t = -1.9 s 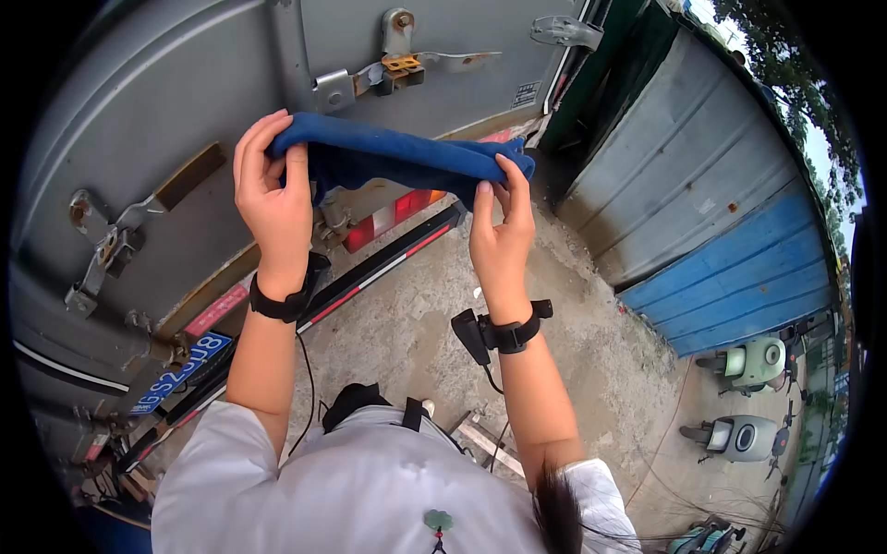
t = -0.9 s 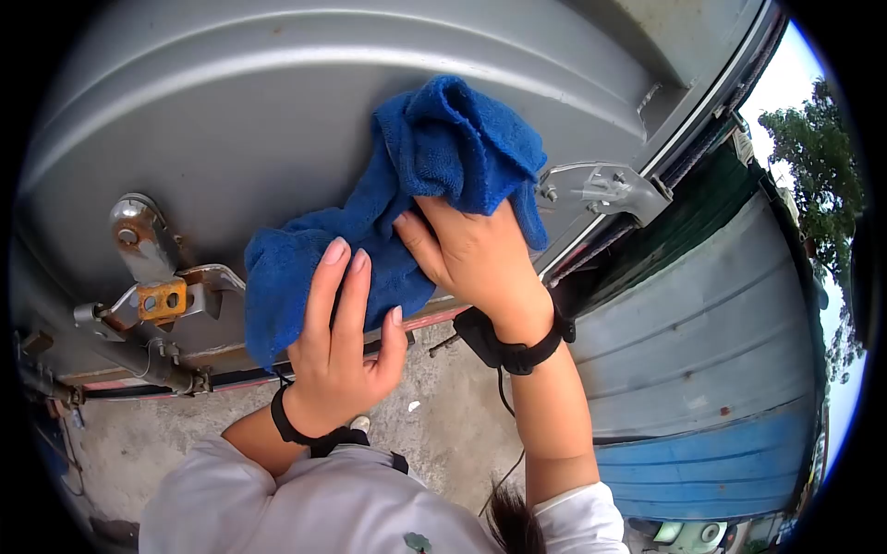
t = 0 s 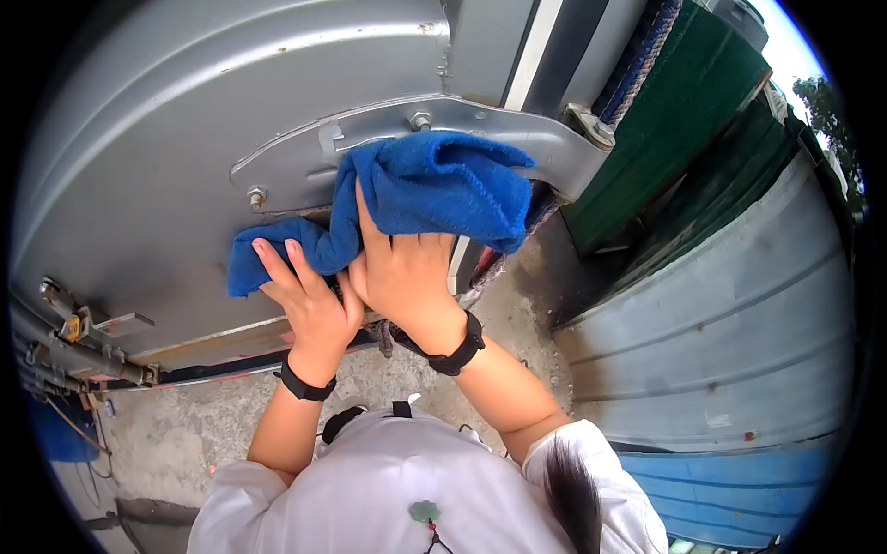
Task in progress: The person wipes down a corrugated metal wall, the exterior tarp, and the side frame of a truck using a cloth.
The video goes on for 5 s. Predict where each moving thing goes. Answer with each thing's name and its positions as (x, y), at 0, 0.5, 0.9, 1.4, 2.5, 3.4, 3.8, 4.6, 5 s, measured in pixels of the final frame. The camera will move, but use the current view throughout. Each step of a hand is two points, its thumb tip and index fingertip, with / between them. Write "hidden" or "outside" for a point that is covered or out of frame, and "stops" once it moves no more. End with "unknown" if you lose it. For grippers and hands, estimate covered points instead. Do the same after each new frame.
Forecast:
blue cleaning cloth: (388, 191) (513, 100) (632, 304) (732, 315) (774, 220) (780, 290) (816, 297) (821, 392) (764, 381)
left hand: (337, 268)/(289, 234) (431, 250)/(400, 218) (553, 307)/(575, 303) (714, 302)/(725, 285) (744, 218)/(744, 198) (756, 288)/(763, 275) (807, 284)/(813, 268) (812, 346)/(826, 335) (757, 375)/(771, 365)
right hand: (359, 244)/(354, 185) (492, 207)/(505, 183) (635, 306)/(684, 299) (728, 328)/(752, 332) (787, 223)/(797, 204) (781, 296)/(795, 282) (823, 307)/(838, 303) (824, 365)/(837, 363) (763, 390)/(777, 385)

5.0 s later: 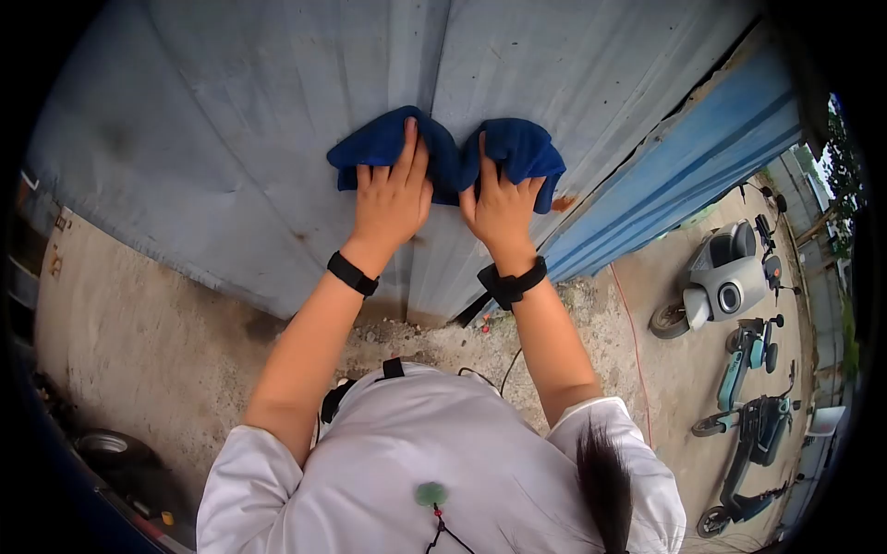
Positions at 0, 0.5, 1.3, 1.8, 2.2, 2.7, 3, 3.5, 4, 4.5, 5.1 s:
blue cleaning cloth: (446, 159) (472, 139) (549, 85) (347, 208) (236, 160) (217, 223) (230, 240) (238, 236) (178, 200) (155, 197) (194, 216)

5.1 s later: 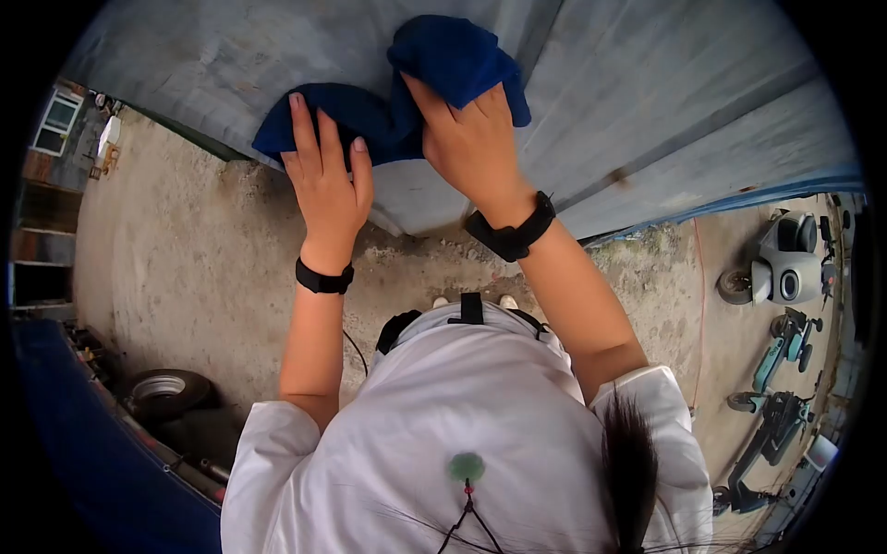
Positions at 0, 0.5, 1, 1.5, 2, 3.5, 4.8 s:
blue cleaning cloth: (395, 111) (423, 145) (418, 164) (354, 118) (244, 133) (361, 211) (427, 201)
left hand: (358, 145)/(332, 110) (402, 173)/(393, 141) (387, 181)/(366, 161) (363, 170)/(319, 138) (382, 174)/(328, 140) (305, 192)/(318, 179) (340, 250)/(351, 240)
right hand: (431, 118)/(407, 85) (443, 171)/(422, 140) (443, 164)/(421, 132) (360, 153)/(330, 137) (233, 110)/(186, 91) (352, 235)/(349, 210) (394, 213)/(421, 200)

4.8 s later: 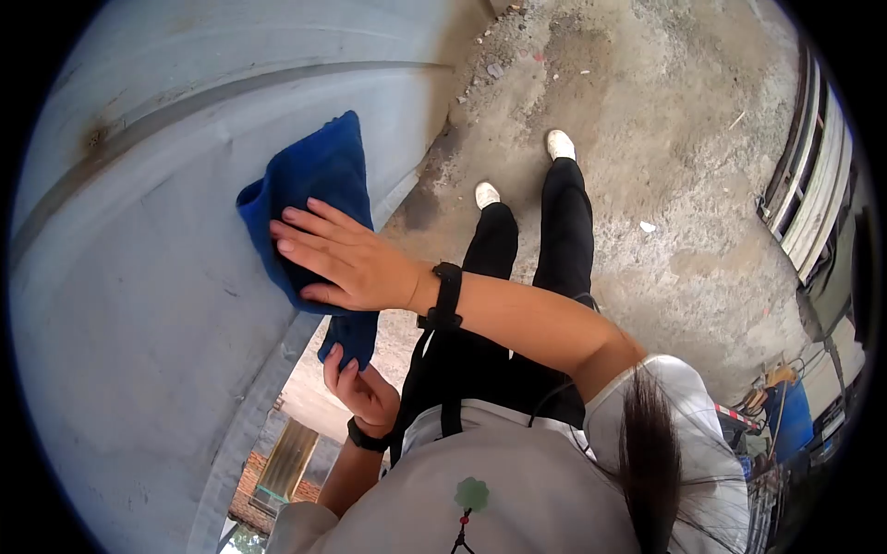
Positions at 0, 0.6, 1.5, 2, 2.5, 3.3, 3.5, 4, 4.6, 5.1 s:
blue cleaning cloth: (316, 187) (345, 139) (341, 101) (337, 30) outside hidden hidden hidden hidden hidden
left hand: (361, 355)/(347, 347) (381, 235)/(328, 210) (342, 146)/(255, 122) (323, 47)/outside unknown
right hand: (312, 276)/(283, 239) (339, 131)/(357, 91) (325, 140)/(339, 84) (336, 36)/(382, 5) (272, 61)/outside outside outside unknown

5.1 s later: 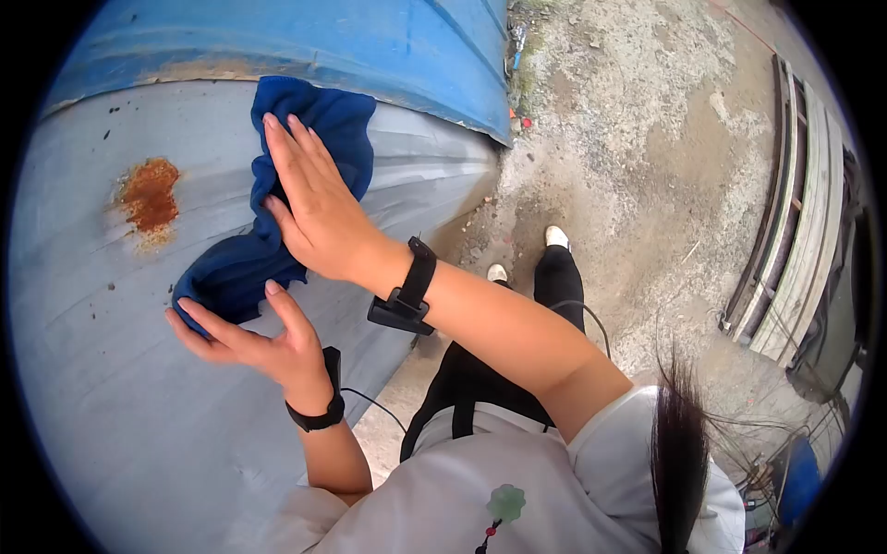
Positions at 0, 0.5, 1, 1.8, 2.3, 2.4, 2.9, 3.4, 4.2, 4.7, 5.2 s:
blue cleaning cloth: (266, 222) (218, 354) (214, 440) (277, 501) (375, 537) outside outside outside outside (507, 552) (511, 543)
left hand: (265, 284)/(179, 298) (248, 395)/(199, 409) (250, 440)/(217, 457) (310, 504)/(288, 514) outside outside outside (508, 552)/outside (516, 538)/(523, 553) (516, 533)/(517, 541) (514, 529)/(515, 537)
right hand: (274, 207)/(271, 124) (214, 299)/(163, 253) (179, 413)/(136, 420) (251, 482)/(227, 496) (356, 500)/(350, 498) (372, 527)/(369, 525) outside outside outside outside (501, 546)/(503, 546)

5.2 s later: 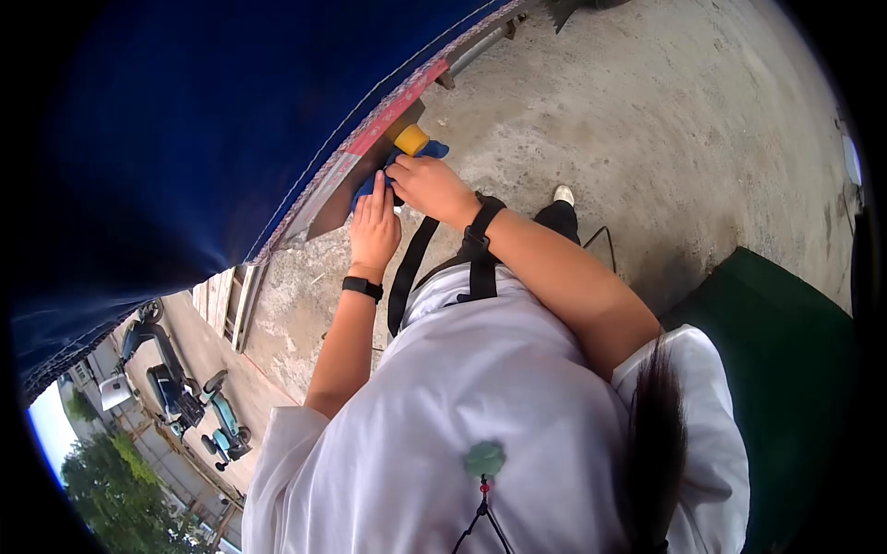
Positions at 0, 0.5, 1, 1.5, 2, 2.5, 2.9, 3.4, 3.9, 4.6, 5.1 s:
blue cleaning cloth: (388, 169) (418, 136) (428, 141) (471, 57) (535, 28) (549, 20) (558, 5) outside outside outside outside
left hand: (386, 214)/(383, 187) (417, 171)/(408, 136) (416, 177)/(403, 147) (411, 144)/(407, 120) (509, 65)/(520, 27) (496, 88)/(508, 45) (516, 50)/(525, 14) (536, 42)/(545, 8) (568, 32)/(554, 0) outside outside
right hand: (394, 190)/(391, 183) (427, 125)/(420, 114) (426, 127)/(426, 118) (455, 92)/(454, 78) (549, 9)/(555, 4) outside outside outside outside outside outside

